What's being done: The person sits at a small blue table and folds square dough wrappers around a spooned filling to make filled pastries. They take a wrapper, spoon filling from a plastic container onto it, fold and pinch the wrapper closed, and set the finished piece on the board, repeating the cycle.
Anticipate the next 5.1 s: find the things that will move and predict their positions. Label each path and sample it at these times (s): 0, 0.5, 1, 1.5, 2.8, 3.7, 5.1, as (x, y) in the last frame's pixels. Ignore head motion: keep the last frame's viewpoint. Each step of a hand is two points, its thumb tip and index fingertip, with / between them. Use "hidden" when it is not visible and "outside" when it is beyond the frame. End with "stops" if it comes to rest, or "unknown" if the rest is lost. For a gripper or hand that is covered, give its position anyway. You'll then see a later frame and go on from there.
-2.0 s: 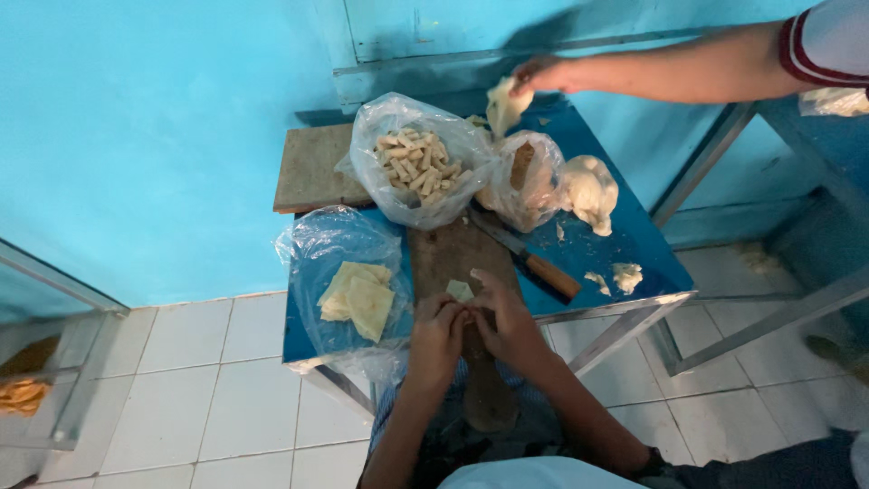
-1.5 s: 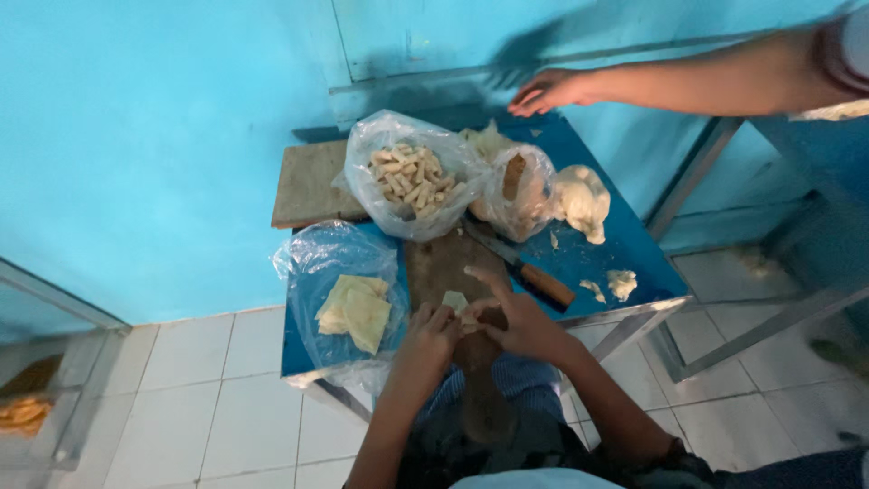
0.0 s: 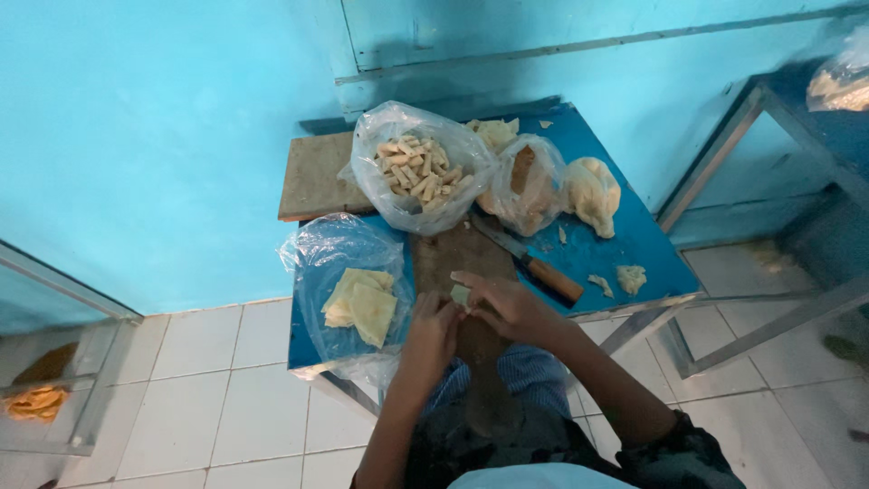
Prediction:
square dough wrapper: hidden hidden hidden hidden hidden (430, 313) (482, 264)
square dough wrapper: hidden hidden hidden hidden hidden (426, 319) (407, 320)
left hand: (458, 318)/(460, 312) (449, 303)/(454, 297) (451, 301)/(451, 293) (443, 299)/(441, 291) (349, 301)/(334, 295) (429, 315)/(421, 300) (394, 306)/(399, 305)
right hand: (472, 314)/(456, 273) (476, 294)/(445, 243) (468, 301)/(451, 266) (470, 308)/(453, 269) (464, 233)/(486, 165) (444, 321)/(451, 271) (506, 252)/(515, 228)

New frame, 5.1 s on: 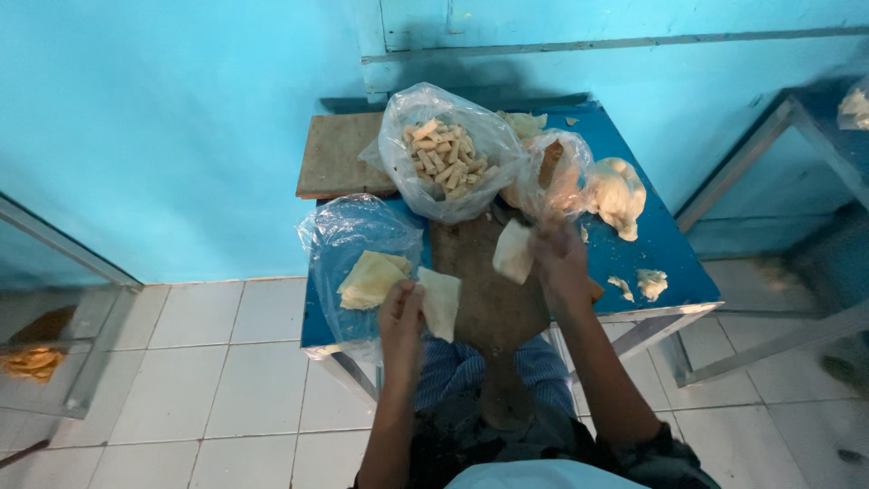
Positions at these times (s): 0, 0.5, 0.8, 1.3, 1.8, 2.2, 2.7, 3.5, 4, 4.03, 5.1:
square dough wrapper: (513, 251) (472, 250) (483, 246) stops
square dough wrapper: (437, 302) (446, 290) (480, 257) (484, 263) stops
square dough wrapper: hidden hidden hidden hidden (371, 251) (483, 279) (487, 276) stops
square dough wrapper: hidden hidden hidden hidden hidden hidden hidden (392, 280) (488, 299) (492, 290) (495, 296)
left hand: (419, 287)/(424, 287) (439, 281)/(416, 279) (470, 261)/(456, 244) (420, 294)/(408, 268) (368, 254)/(369, 250) (474, 285)/(473, 274) (472, 294)/(480, 281) (387, 282)/(388, 274) (486, 288)/(485, 281) (487, 286)/(486, 277) (385, 280)/(384, 276)
right hand: (536, 241)/(546, 218) (491, 264)/(491, 235) (497, 255)/(507, 217) (517, 260)/(531, 229) (518, 272)/(523, 245) (501, 287)/(502, 251) (497, 272)/(507, 237) (521, 270)/(532, 245) (503, 300)/(503, 253) (506, 293)/(508, 248) (550, 300)/(530, 278)

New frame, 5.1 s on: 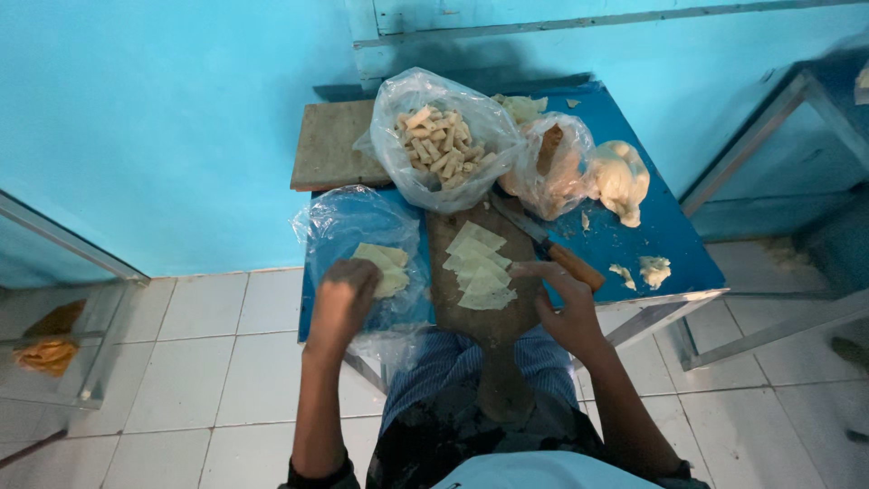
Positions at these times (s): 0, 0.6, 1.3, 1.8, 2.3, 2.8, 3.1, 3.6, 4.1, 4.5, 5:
square dough wrapper: (380, 273) (499, 280) (493, 299) stops
square dough wrapper: hidden hidden hidden (375, 256) (503, 295) (500, 318) stops
left hand: (371, 275)/(370, 271) (490, 292)/(487, 268) (402, 287)/(404, 276) (364, 250)/(362, 247) (491, 296)/(486, 277) (471, 336)/(481, 323) (474, 341)/(484, 328) (465, 348)/(480, 334) (462, 350)/(477, 332) (465, 349)/(478, 331) (475, 336)/(481, 312)
right hand: (541, 294)/(521, 271) (511, 284)/(515, 247) (553, 293)/(532, 271) (539, 289)/(526, 269) (526, 289)/(529, 242) (535, 314)/(520, 297) (659, 269)/(641, 245) (653, 266)/(651, 256) (658, 258)/(639, 239) (648, 269)/(636, 254) (550, 302)/(521, 285)

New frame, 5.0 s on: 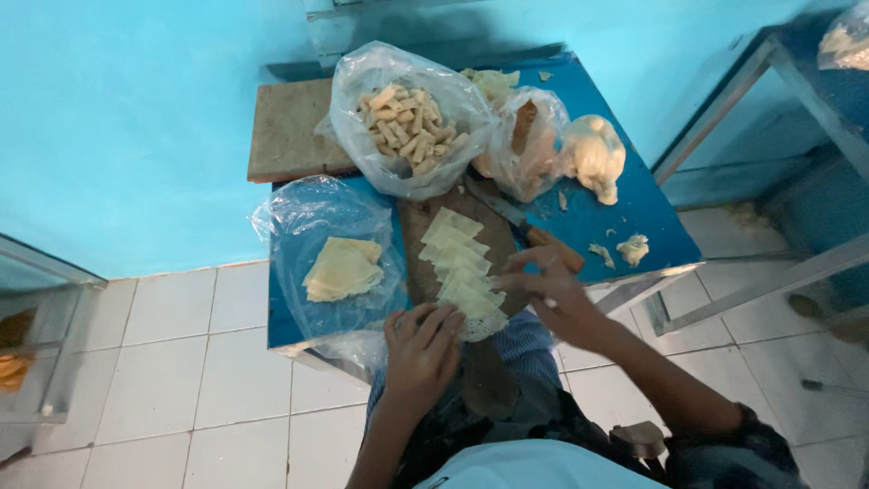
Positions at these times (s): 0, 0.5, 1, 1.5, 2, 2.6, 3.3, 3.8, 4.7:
left hand: (454, 340)/(458, 316) (455, 342)/(459, 316) (454, 342)/(459, 314) (455, 341)/(457, 318) (456, 307)/(454, 287) (453, 308)/(452, 290) (450, 288)/(443, 269) stops
right hand: (531, 299)/(500, 283) (494, 298)/(473, 274) (497, 288)/(469, 265) (502, 285)/(476, 257) (496, 279)/(458, 275) (494, 285)/(461, 268) (488, 262)/(447, 249) (474, 267)/(447, 247) (470, 242)/(446, 220)

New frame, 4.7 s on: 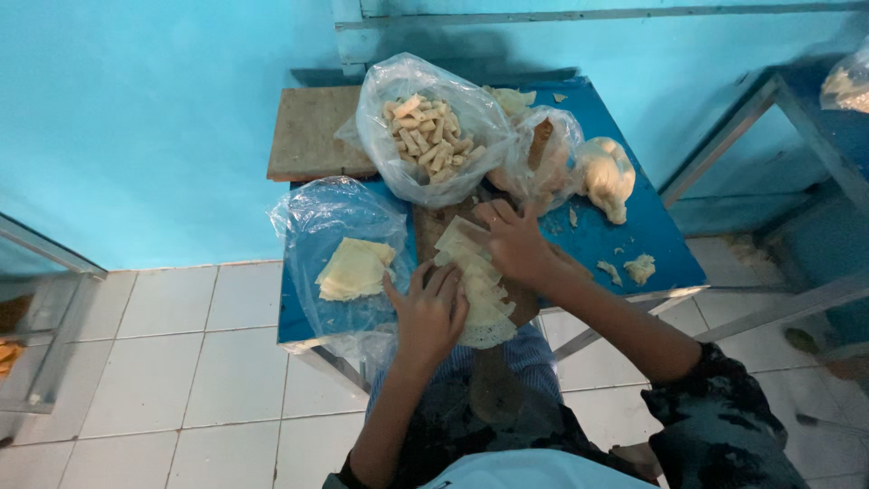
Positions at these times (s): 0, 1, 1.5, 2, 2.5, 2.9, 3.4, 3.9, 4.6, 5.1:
small white plastic spoon: hidden hidden hidden hidden hidden hidden hidden hidden (585, 169) (524, 310)
left hand: (461, 291)/(458, 273) (461, 298)/(455, 275) (461, 299)/(457, 287) (457, 299)/(452, 283) (456, 298)/(450, 281) (460, 300)/(454, 284) (469, 316)/(458, 299) (474, 343)/(453, 327) (481, 342)/(474, 324) (480, 334)/(476, 320)
right hand: (485, 248)/(463, 225) (624, 226)/(592, 211) (648, 267)/(628, 259) (477, 248)/(467, 225) (490, 234)/(468, 215) (520, 229)/(500, 221) (536, 161)/(546, 136) (538, 163)/(557, 125) (626, 159)/(661, 145) (568, 296)/(593, 277)

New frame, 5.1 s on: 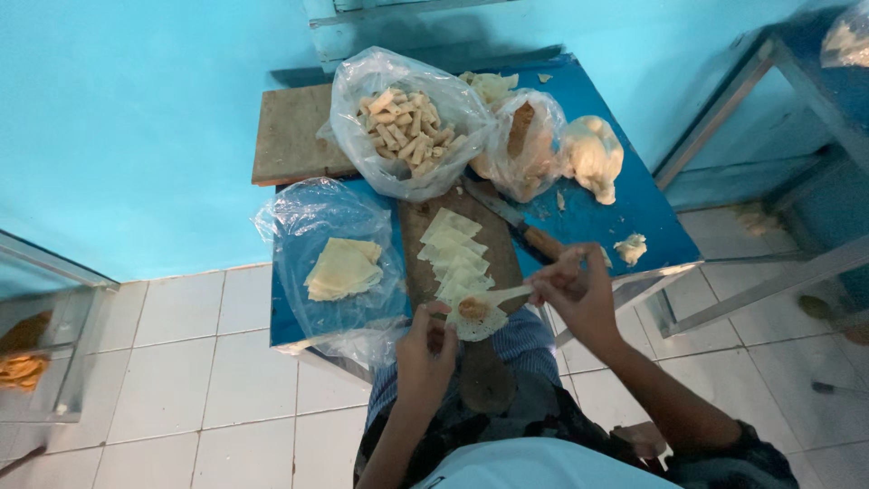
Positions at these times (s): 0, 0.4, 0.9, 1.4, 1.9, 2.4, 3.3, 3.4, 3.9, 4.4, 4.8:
small white plastic spoon: (496, 297) (495, 303) (492, 302) (518, 255) hidden hidden hidden hidden hidden hidden hidden
left hand: (451, 325)/(447, 310) (454, 331)/(463, 314) (453, 325)/(443, 310) (455, 325)/(441, 311) (451, 327)/(437, 311) (456, 325)/(450, 316) (464, 331)/(466, 317) (463, 333)/(465, 321) (465, 348)/(463, 324) (461, 333)/(465, 318) (458, 319)/(461, 312)
right hand: (539, 281)/(563, 260) (539, 294)/(559, 276) (544, 300)/(565, 289) (566, 250)/(590, 228) (551, 181)/(564, 135) (493, 321)/(509, 280) (477, 334)/(487, 305) (483, 336)/(487, 310) (485, 339)/(479, 316) (481, 333)/(480, 310) (480, 317)/(472, 286)

